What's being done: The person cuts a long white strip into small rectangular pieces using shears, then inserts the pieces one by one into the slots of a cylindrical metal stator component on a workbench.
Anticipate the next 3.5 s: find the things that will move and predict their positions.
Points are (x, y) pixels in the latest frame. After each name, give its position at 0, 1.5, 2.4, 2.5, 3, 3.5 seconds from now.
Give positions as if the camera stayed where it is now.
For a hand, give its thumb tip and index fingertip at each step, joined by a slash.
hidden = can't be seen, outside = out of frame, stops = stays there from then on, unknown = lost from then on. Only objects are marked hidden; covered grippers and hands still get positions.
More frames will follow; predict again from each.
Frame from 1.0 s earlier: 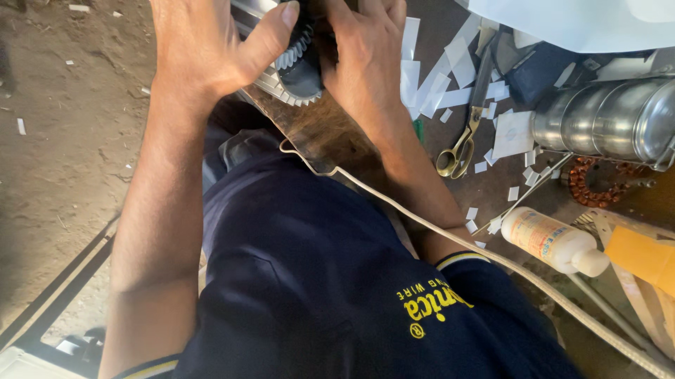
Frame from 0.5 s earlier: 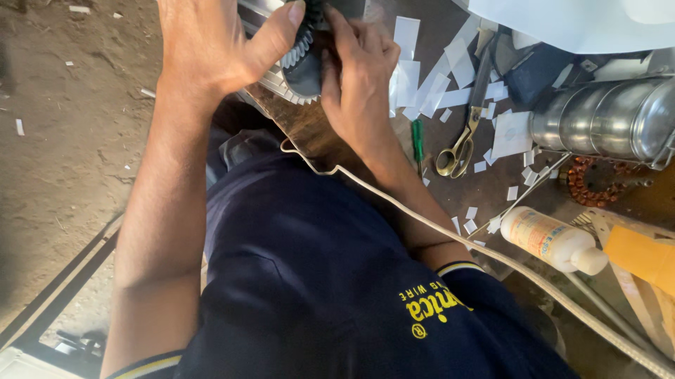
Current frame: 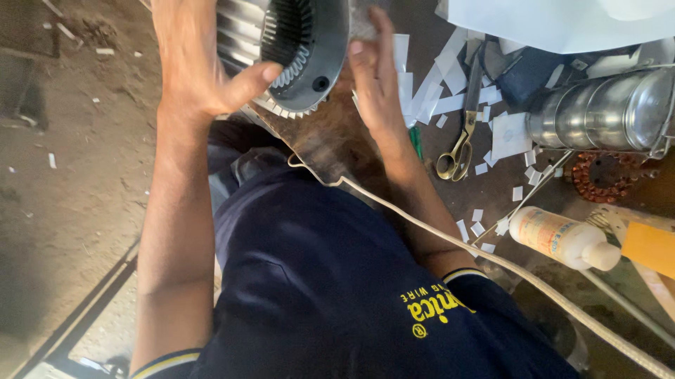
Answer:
ribbed cylindrical metal stator: (281, 44) (287, 53) (279, 60) stops
white rectangular insulation piece: hidden (394, 107) (334, 79) (334, 77) (333, 72) (330, 67)
left hand: (275, 74)/outside (298, 55)/outside (302, 72)/outside stops
right hand: (358, 48)/(371, 12) (408, 98)/(414, 90) (317, 107)/(333, 78) (321, 103)/(331, 76) (313, 104)/(329, 70) (322, 86)/(342, 85)

